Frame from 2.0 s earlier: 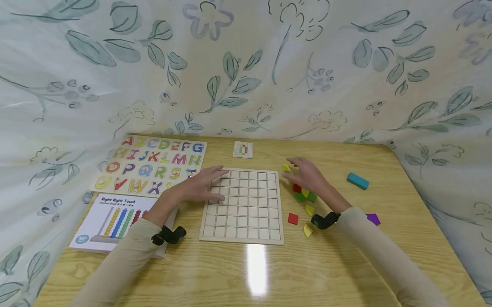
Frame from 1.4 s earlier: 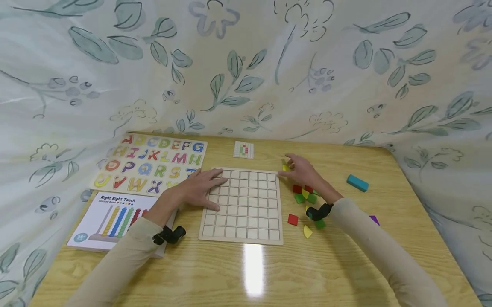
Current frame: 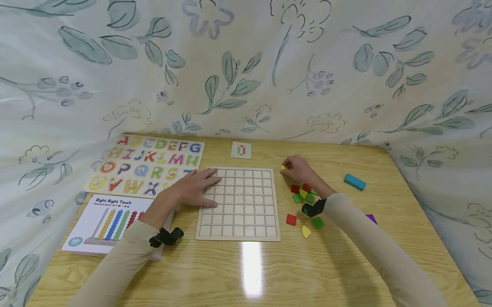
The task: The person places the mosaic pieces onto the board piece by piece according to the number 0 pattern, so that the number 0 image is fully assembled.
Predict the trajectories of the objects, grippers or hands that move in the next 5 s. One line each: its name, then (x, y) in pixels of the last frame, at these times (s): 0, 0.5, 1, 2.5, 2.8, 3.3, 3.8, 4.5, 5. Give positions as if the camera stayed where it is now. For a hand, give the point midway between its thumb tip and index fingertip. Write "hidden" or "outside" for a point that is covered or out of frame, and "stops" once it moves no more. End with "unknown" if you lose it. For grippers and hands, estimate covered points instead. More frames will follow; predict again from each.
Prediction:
yellow quarter-circle mosaic tile: (284, 167) (285, 167) (285, 168) (230, 181) stops
right hand: (284, 170) (284, 171) (281, 171) (230, 183) (229, 184) (229, 184) (229, 185) (260, 193) (306, 198)

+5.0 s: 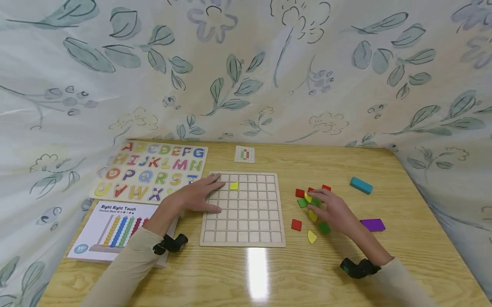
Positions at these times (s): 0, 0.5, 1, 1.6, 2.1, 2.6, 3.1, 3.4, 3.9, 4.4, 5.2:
yellow quarter-circle mosaic tile: (307, 197) (307, 197) (307, 198) (306, 200) (305, 200) (306, 200) (307, 192) (269, 188) (252, 183) stops
right hand: (310, 202) (309, 204) (310, 207) (310, 205) (308, 206) (308, 205) (304, 197) (268, 193) (251, 188) (250, 190) (257, 187)

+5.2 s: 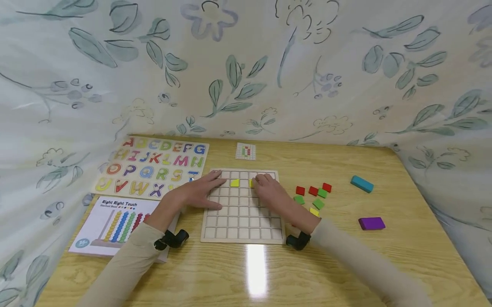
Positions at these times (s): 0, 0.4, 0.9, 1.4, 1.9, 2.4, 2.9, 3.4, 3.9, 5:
red square mosaic tile: (327, 187) (327, 187) (327, 187) (326, 186) (326, 186) (326, 186) (301, 175) (247, 180) (242, 181) (242, 181)
right hand: (258, 184) (301, 193) (331, 185) (332, 189) (330, 189) (330, 188) (302, 179) (248, 182) (243, 183) (244, 183)

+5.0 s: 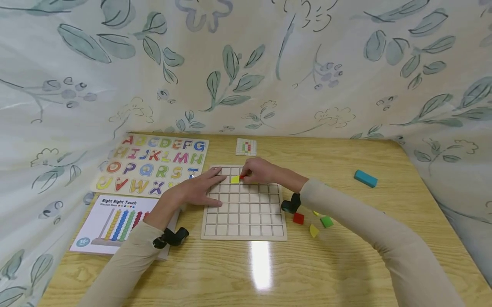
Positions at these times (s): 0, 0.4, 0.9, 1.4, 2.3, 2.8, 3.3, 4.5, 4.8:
red square mosaic tile: (302, 186) (302, 186) (302, 186) (301, 187) (300, 185) (257, 189) stops
right hand: (244, 180) (244, 182) (248, 187) (298, 189) (303, 190) (259, 193) (254, 193) (267, 189) (309, 191)

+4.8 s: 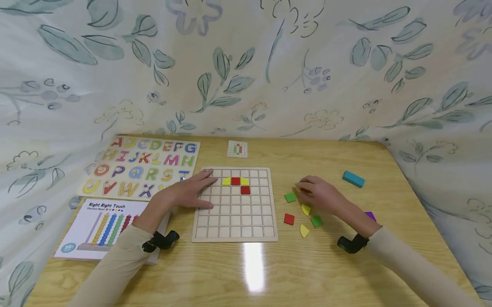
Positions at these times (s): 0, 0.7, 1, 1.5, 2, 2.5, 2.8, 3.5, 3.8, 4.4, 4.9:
red square mosaic tile: (305, 187) (305, 187) (305, 187) (303, 186) (279, 187) (255, 196) (251, 198) (244, 198) stops
right hand: (300, 191) (308, 194) (308, 194) (306, 191) (282, 191) (257, 199) (252, 201) (246, 202) stops

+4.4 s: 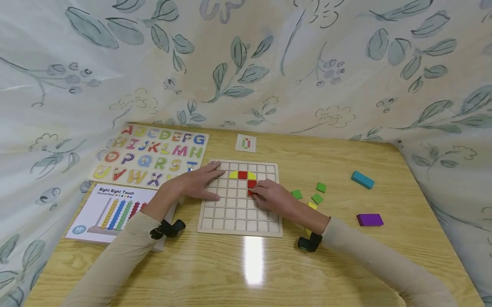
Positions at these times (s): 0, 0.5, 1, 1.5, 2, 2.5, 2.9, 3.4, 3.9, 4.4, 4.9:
red square mosaic tile: (295, 217) (295, 217) (295, 217) (295, 217) (295, 217) (295, 217) (295, 215) (294, 216) (281, 210) (254, 205) (249, 204)
right hand: (254, 197) (254, 196) (253, 196) (253, 196) (253, 199) (296, 213) (297, 221) (294, 223) (282, 215) (255, 207) (251, 207)

